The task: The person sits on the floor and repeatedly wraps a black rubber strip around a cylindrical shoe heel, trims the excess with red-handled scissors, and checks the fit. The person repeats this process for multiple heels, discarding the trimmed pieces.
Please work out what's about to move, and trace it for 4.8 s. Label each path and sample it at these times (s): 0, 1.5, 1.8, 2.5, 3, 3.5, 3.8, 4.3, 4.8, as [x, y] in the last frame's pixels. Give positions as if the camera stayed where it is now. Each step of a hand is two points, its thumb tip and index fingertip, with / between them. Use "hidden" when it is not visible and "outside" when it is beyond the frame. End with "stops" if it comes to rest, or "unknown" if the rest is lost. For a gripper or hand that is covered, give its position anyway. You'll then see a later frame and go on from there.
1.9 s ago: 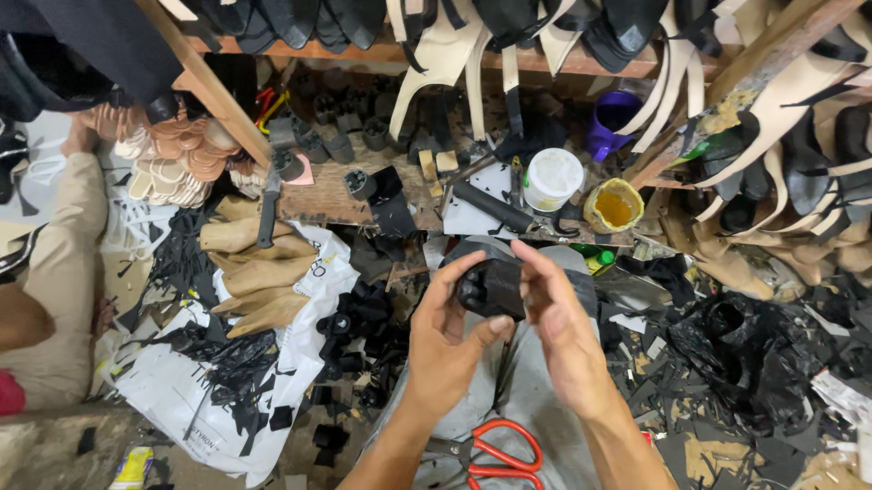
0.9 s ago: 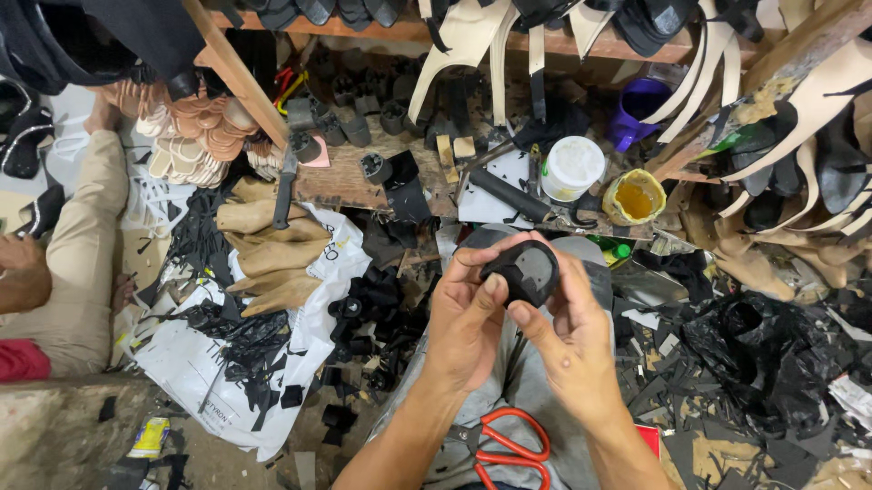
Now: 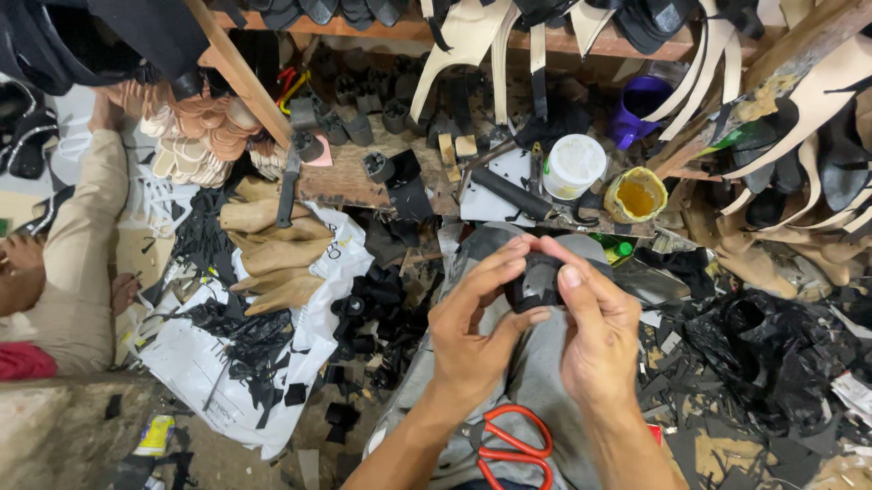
black-wrapped shoe heel: [537, 282] [529, 266] [515, 285] [512, 276] [514, 279] [507, 259] [519, 257] [529, 263] [523, 274]
left hand: [542, 313]/[523, 264] [548, 289]/[519, 234] [530, 299]/[513, 250] [545, 299]/[521, 230] [533, 294]/[524, 239] [522, 292]/[507, 223] [513, 273]/[513, 229] [520, 285]/[524, 236] [509, 298]/[528, 242]
right hand: [568, 274]/[550, 246] [564, 263]/[564, 251] [542, 272]/[548, 272] [544, 280]/[539, 268] [532, 270]/[545, 287] [527, 258]/[520, 228] [523, 281]/[533, 231] [528, 272]/[531, 244] [536, 301]/[533, 239]

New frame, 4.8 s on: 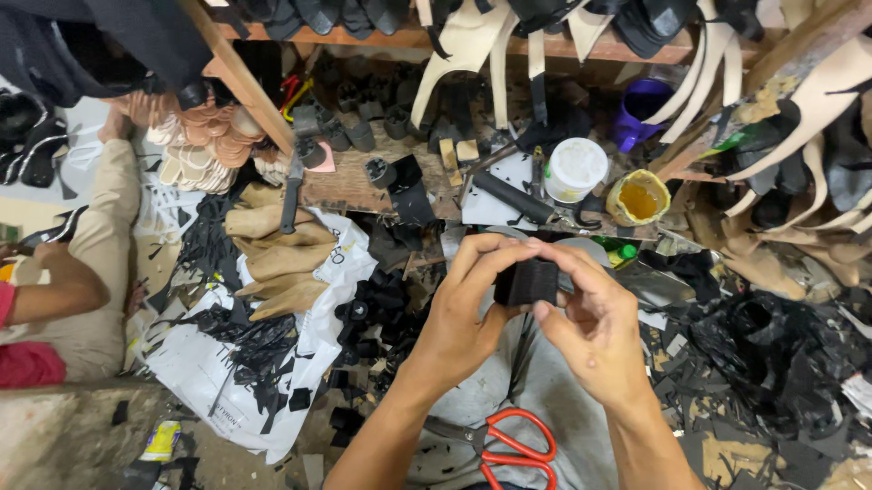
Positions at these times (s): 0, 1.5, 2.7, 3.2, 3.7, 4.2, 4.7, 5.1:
black-wrapped shoe heel: [526, 283] [508, 266] [343, 322] hidden hidden hidden hidden hidden
black rubber strip: hidden [577, 267] [577, 267] [577, 267] [559, 273] [554, 294] [523, 285] [520, 285]
left hand: [512, 307]/[530, 252] [505, 272]/[509, 239] [353, 321]/[337, 318] [385, 327]/[385, 315] [486, 263]/[491, 243] [482, 316]/[496, 286] [429, 266]/[441, 271] [421, 271]/[429, 269]
right hand: [539, 310]/[535, 248] [516, 297]/[519, 260] [599, 290]/[591, 283] [580, 319]/[569, 309] [532, 345]/[519, 334] [565, 291]/[520, 297] [511, 289]/[515, 277] [632, 282]/[620, 263]

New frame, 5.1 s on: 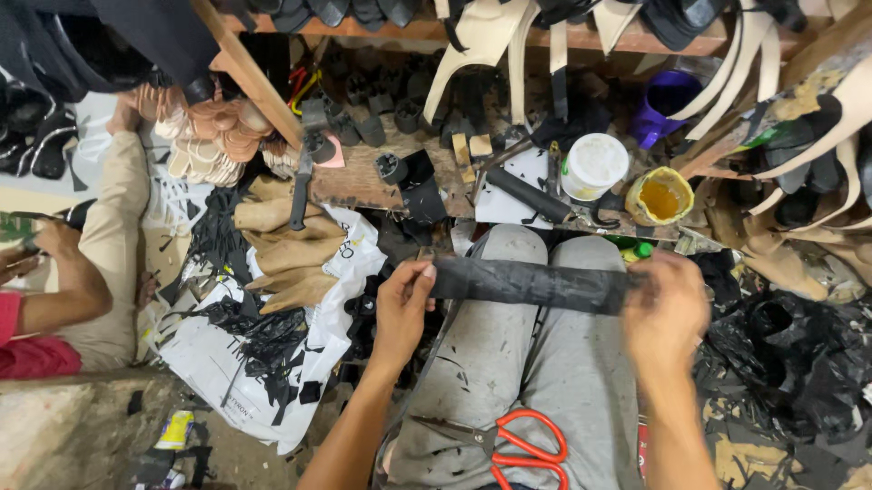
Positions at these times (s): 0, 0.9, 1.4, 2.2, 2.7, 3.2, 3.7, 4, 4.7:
black rubber strip: [531, 284] [731, 320] [715, 329] [697, 315] [677, 304] [655, 273] [625, 268] [622, 281] [602, 278]
gray cylindrical shoe heel: [313, 112] [313, 112] [325, 112] [347, 113] [347, 100] [501, 245] [547, 294] [528, 274] [520, 269]
left hand: [433, 271]/[440, 269] [362, 169]/[327, 126] [342, 122]/[317, 92] [373, 116]/[340, 94] [354, 81]/[337, 72] [495, 264]/[475, 212] [533, 324]/[531, 260] [512, 294]/[508, 244] [516, 292]/[499, 237]
right hand: [651, 286]/[639, 266] [808, 274]/[764, 254] [726, 271]/[700, 273] [678, 291]/[671, 287] [669, 304]/[669, 296] [632, 280]/[635, 263] [630, 275]/[611, 263] [602, 291]/[599, 276] [571, 285]/[577, 265]

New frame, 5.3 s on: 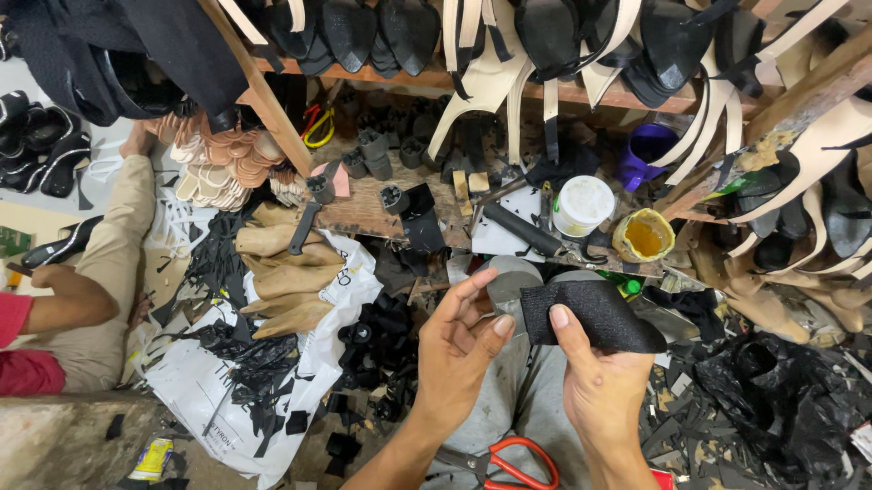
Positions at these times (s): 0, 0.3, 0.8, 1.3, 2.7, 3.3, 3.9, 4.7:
black rubber strip: [590, 314] [591, 317] [585, 326] [576, 312] [580, 313] [592, 331] [574, 300] [578, 324]
gray cylindrical shoe heel: [512, 295] [512, 296] [507, 299] [511, 300] [525, 320] [512, 324] [524, 318] [514, 326]
left hand: [509, 324]/[495, 272] [514, 327]/[494, 270] [517, 314]/[493, 267] [492, 308]/[492, 263] [506, 322]/[515, 285] [514, 342]/[504, 291] [508, 319]/[527, 279] [522, 356]/[497, 276]
right hand: [554, 312]/[556, 298] [555, 312]/[557, 303] [540, 317]/[543, 305] [549, 314]/[562, 300] [555, 305]/[563, 296] [588, 321]/[610, 313] [559, 299]/[567, 288] [580, 320]/[587, 305]

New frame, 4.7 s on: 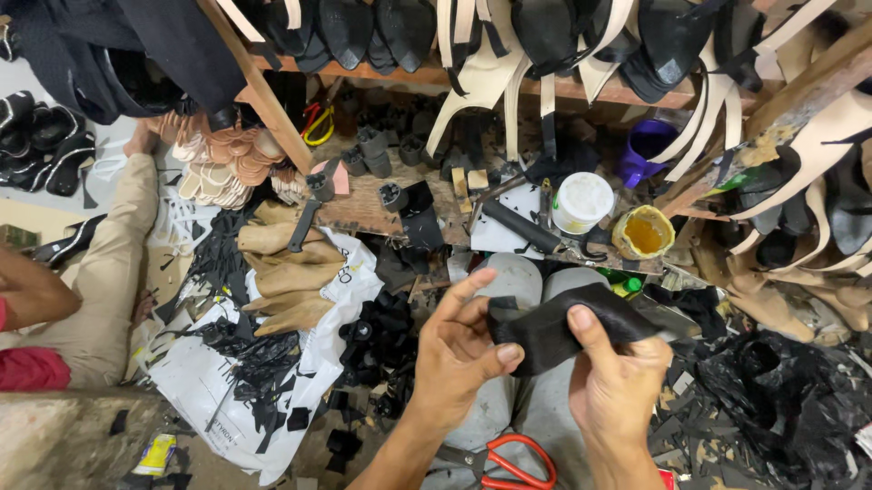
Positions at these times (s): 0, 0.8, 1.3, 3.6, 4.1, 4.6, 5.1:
black rubber strip: [575, 321] [572, 318] [571, 309] [527, 280] [536, 280] [569, 292] [608, 317]
gray cylindrical shoe heel: [511, 324] [512, 314] [511, 312] [506, 291] [517, 291] [519, 293] [531, 303]
left hand: [518, 354]/[494, 274] [528, 343]/[503, 272] [517, 337]/[493, 267] [534, 288]/[499, 229] [543, 289]/[512, 230] [508, 300]/[511, 246] [537, 320]/[518, 254]
right hand: [578, 317]/[585, 302] [560, 318]/[574, 285] [570, 308]/[579, 296] unknown

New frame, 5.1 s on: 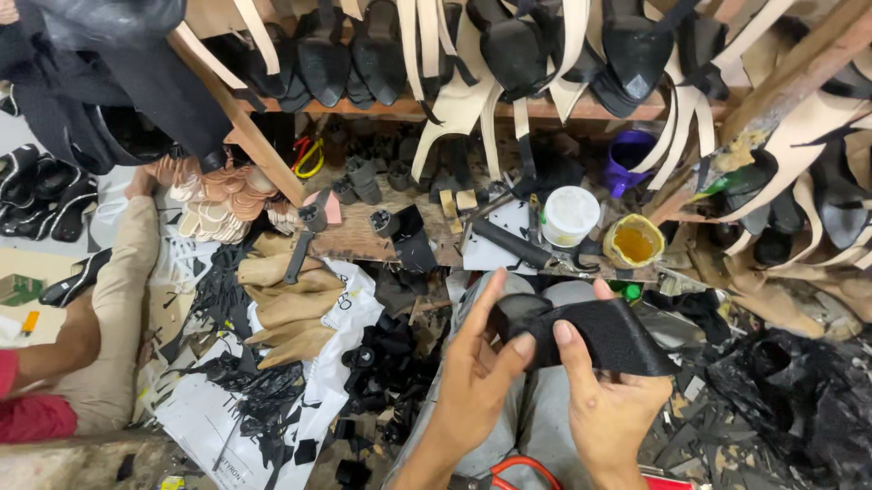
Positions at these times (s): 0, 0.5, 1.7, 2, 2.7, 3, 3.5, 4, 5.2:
black rubber strip: [597, 333] [592, 348] [558, 318] [553, 320] [568, 359] [564, 334] [575, 344] [585, 357] [568, 354]
gray cylindrical shoe heel: [519, 324] [523, 337] [487, 309] [479, 312] [512, 390] [510, 356] [503, 337] [533, 362] [514, 375]
red-handled scissors: [497, 479] [497, 479] [497, 479] outside [666, 370] [672, 441] [647, 455] [651, 437] [601, 418]
left hand: [526, 342]/[504, 276] [531, 340]/[524, 290] [494, 307]/[493, 285] [464, 307]/[477, 293] [492, 382]/[524, 351] [493, 378]/[521, 318] [494, 364]/[505, 283] [540, 411]/[539, 326] [513, 415]/[522, 333]
right hand: [565, 328]/[593, 292] [567, 335]/[577, 315] [574, 447]/[570, 434] outside [608, 401]/[614, 406] [627, 472]/[641, 466] outside/[651, 442] outside/[662, 421] [600, 479]/[620, 435]

